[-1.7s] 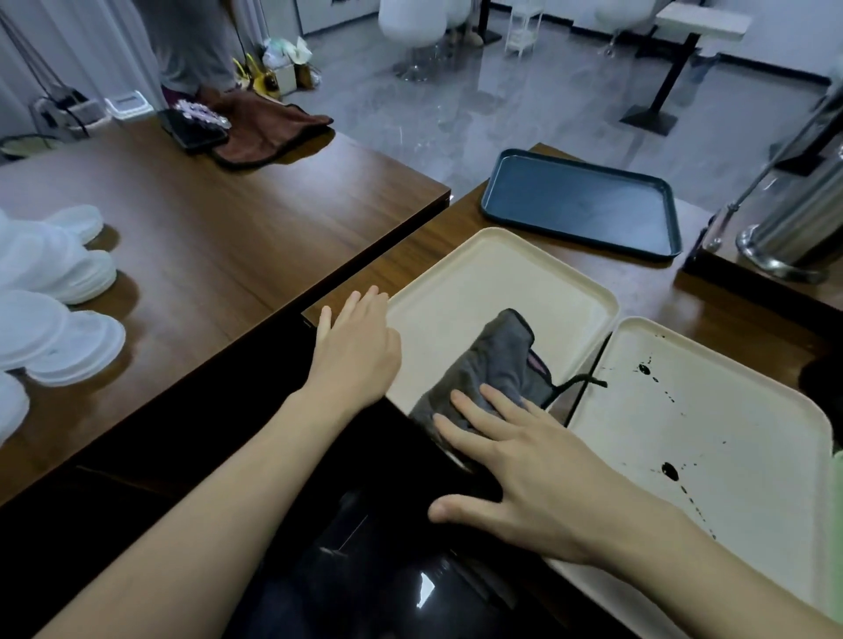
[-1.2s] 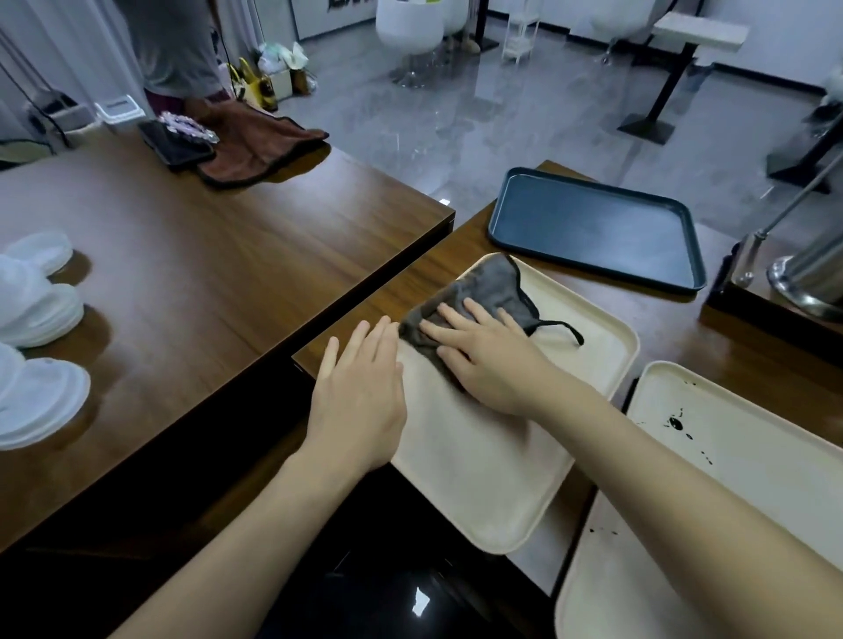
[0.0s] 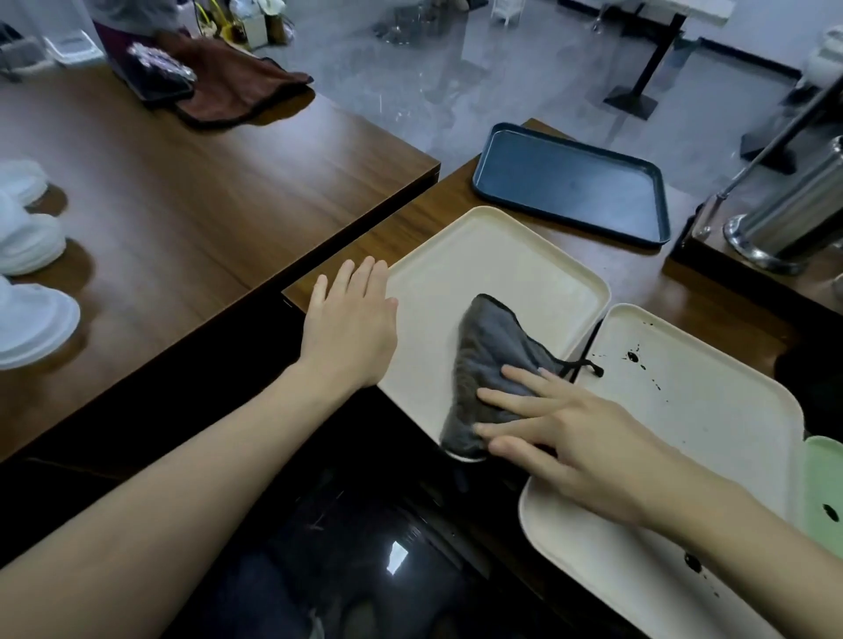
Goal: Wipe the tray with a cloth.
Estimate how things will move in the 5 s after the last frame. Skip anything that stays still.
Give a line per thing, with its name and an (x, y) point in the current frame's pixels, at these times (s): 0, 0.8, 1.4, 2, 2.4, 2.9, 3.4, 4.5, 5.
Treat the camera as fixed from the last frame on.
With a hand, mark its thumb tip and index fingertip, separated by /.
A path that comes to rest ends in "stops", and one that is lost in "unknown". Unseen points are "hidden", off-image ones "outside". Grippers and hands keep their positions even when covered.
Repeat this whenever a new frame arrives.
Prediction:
gray and purple cloth: (495, 366) (576, 287) (573, 287) (524, 223) (578, 262) (524, 275) (529, 240) (529, 295) (519, 299)
left hand: (390, 298)/(377, 260) (394, 296)/(381, 260) (397, 295)/(383, 260) (423, 307)/(409, 259) (426, 308)/(409, 262) (423, 310)/(410, 265) (427, 310)/(410, 264) (423, 308)/(408, 268) (460, 335)/(465, 320)
right hand: (497, 438)/(468, 425) (529, 317)/(526, 300) (539, 317)/(526, 288) (480, 249)/(476, 237) (537, 277)/(530, 270) (479, 299)/(470, 272) (504, 257)/(488, 236) (496, 326)/(476, 289) (530, 343)/(509, 344)

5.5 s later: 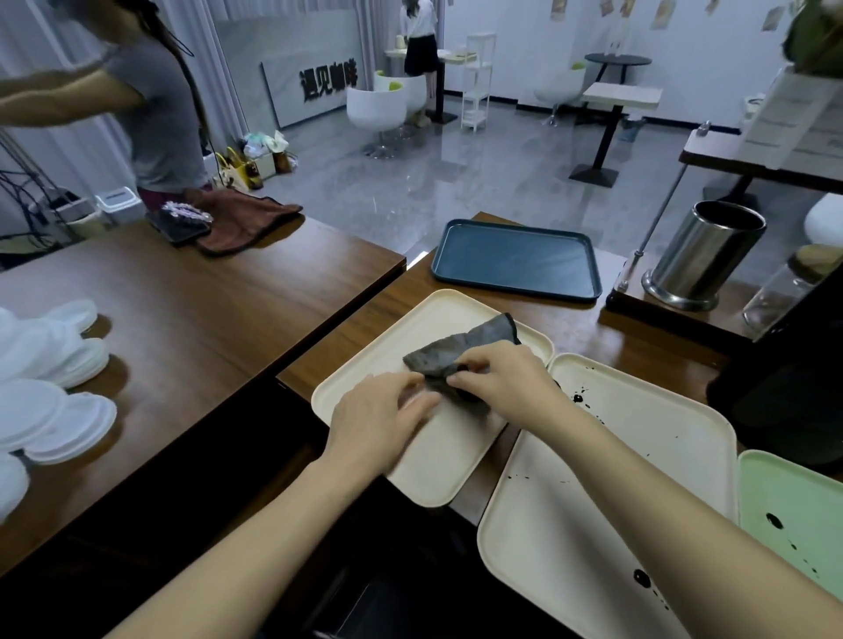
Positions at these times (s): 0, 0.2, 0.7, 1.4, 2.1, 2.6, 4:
gray and purple cloth: (456, 356) (459, 375) (449, 305) (428, 377) (435, 384) (443, 319) (429, 399)
left hand: (437, 390)/(423, 375) (438, 346)/(442, 361) (377, 298)/(380, 287) (367, 360)/(381, 362) (401, 379)/(392, 379) (379, 310)/(391, 297) (405, 359)/(402, 348)
right hand: (451, 374)/(450, 381) (444, 346)/(441, 353) (511, 241)/(501, 242) (486, 378)/(482, 384) (445, 344)/(430, 339) (483, 310)/(482, 305) (426, 369)/(426, 359)

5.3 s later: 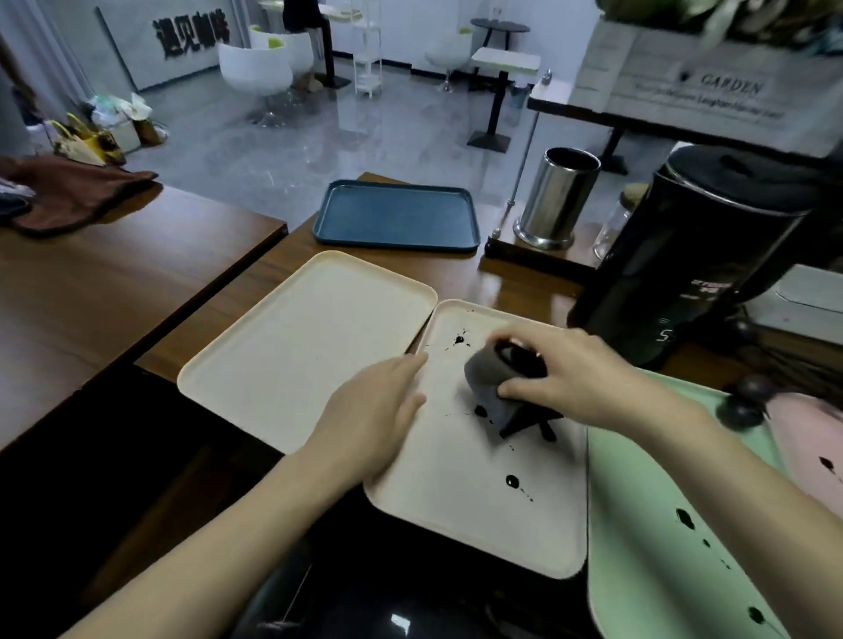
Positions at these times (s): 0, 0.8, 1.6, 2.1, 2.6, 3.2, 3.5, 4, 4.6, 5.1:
gray and purple cloth: (504, 386) (506, 436) (460, 421) (453, 335) (417, 447) (416, 458) (432, 424) (471, 401) (462, 319) (445, 343)
left hand: (424, 389)/(432, 345) (453, 448)/(390, 379) (456, 451)/(384, 387) (449, 454)/(379, 394) (447, 478)/(377, 416) (472, 503)/(367, 425) (460, 498)/(360, 427) (460, 500)/(357, 425) (470, 451)/(409, 359) (468, 457)/(408, 364)
right hand: (498, 385)/(486, 340) (505, 451)/(487, 400) (458, 432)/(441, 394) (457, 334)/(457, 328) (420, 461)/(402, 437) (413, 480)/(383, 445) (440, 439)/(421, 414) (475, 409)/(468, 396) (467, 317)/(474, 311) (451, 345)/(446, 336)

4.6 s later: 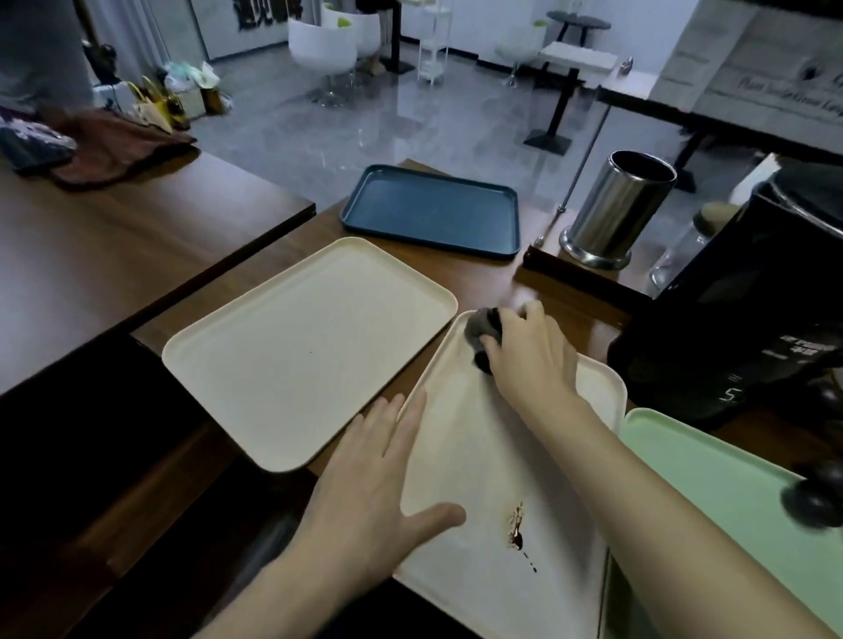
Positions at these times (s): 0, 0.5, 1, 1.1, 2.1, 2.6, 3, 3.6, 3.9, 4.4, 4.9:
gray and purple cloth: (485, 335) (461, 361) (508, 467) (515, 428) (546, 543) (561, 409) (487, 457) (452, 425) (472, 381) (415, 485) (419, 483)
left hand: (468, 497)/(412, 379) (463, 507)/(412, 382) (461, 507)/(411, 391) (463, 505)/(412, 392) (457, 493)/(409, 402) (457, 489)/(410, 404) (474, 499)/(411, 405) (456, 519)/(383, 417) (456, 521)/(385, 416) (442, 533)/(376, 421) (443, 530)/(378, 421)
right hand: (491, 334)/(500, 328) (467, 364)/(463, 353) (517, 478)/(500, 440) (525, 439)/(518, 414) (562, 564)/(551, 550) (580, 420)/(579, 417) (504, 473)/(500, 458) (475, 441)/(463, 432) (490, 389)/(487, 381) (430, 499)/(408, 474) (437, 497)/(414, 467)

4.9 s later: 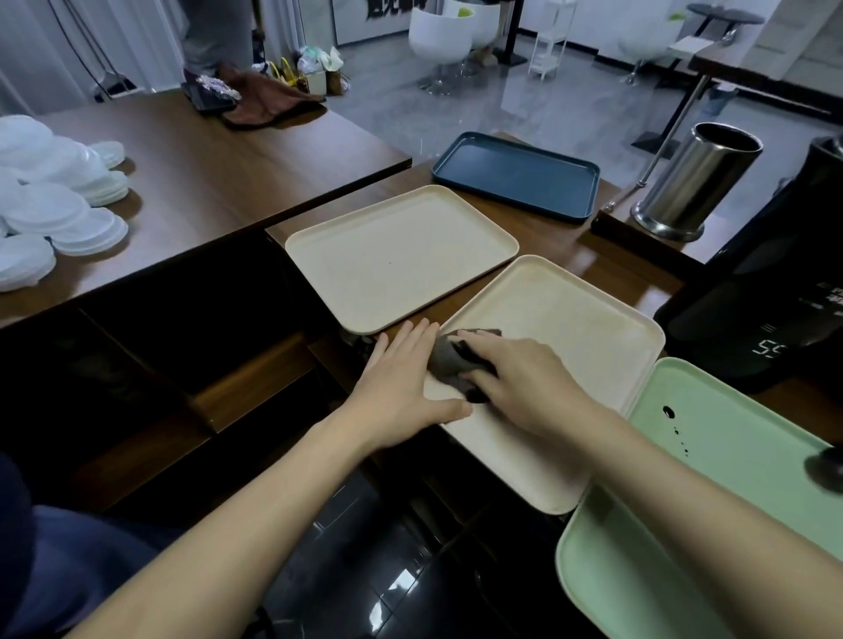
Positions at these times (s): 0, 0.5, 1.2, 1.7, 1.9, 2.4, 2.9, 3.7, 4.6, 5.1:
gray and purple cloth: (458, 361) (436, 373) (494, 381) (539, 371) (531, 360) (517, 287) (498, 335) (574, 333) (512, 279) (530, 350)
left hand: (470, 400)/(435, 315) (462, 420)/(425, 326) (460, 420)/(426, 327) (461, 416)/(425, 322) (463, 415)/(426, 325) (459, 416)/(427, 326) (460, 415)/(426, 326) (482, 392)/(454, 323) (481, 393)/(466, 325) (480, 392)/(463, 327)
right hand: (470, 373)/(456, 350) (440, 390)/(427, 363) (508, 391)/(486, 360) (544, 383)/(546, 362) (544, 367)/(542, 356) (523, 289)/(520, 284) (511, 342)/(506, 332) (587, 341)/(590, 344) (522, 289)/(519, 284) (537, 364)/(537, 349)

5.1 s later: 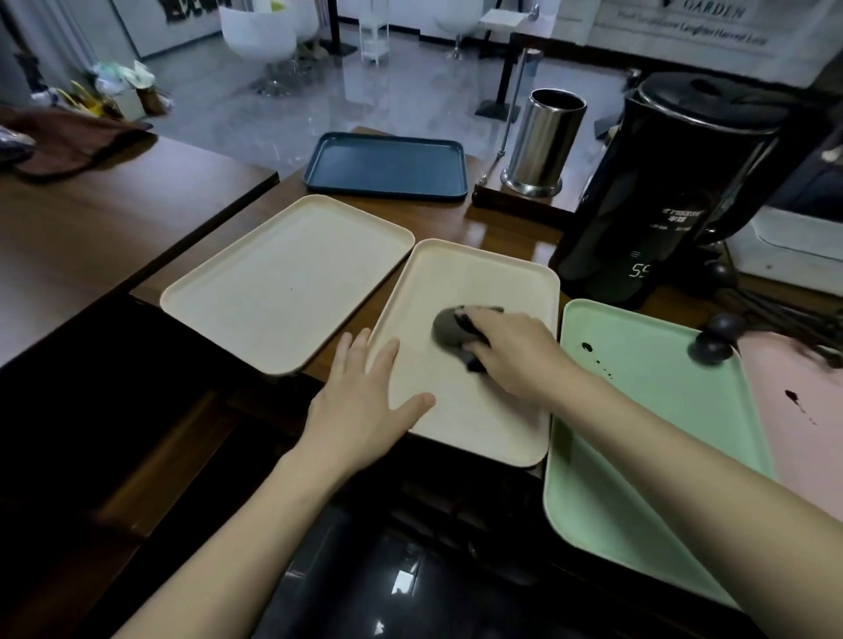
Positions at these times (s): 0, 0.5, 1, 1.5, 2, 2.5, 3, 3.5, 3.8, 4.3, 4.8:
gray and purple cloth: (460, 333) (471, 292) (485, 384) (495, 354) (475, 361) (443, 338) (441, 347) (456, 298) (472, 250) (463, 319) (462, 316)
left hand: (429, 390)/(392, 332) (430, 391)/(393, 331) (432, 392)/(393, 331) (474, 380)/(469, 339) (475, 383)/(452, 360) (411, 296)/(418, 283) (418, 305)/(420, 294) (424, 228)/(422, 228) (423, 211)/(423, 211) (432, 276)/(429, 278) (416, 263)/(405, 267)
right hand: (471, 344)/(465, 330) (484, 299)/(484, 300) (495, 391)/(497, 381) (483, 335)/(493, 339) (472, 398)/(479, 356) (492, 358)/(483, 334) (463, 334)/(472, 334) (507, 272)/(496, 263) (520, 241)/(513, 243) (479, 340)/(510, 337) (481, 325)/(477, 300)

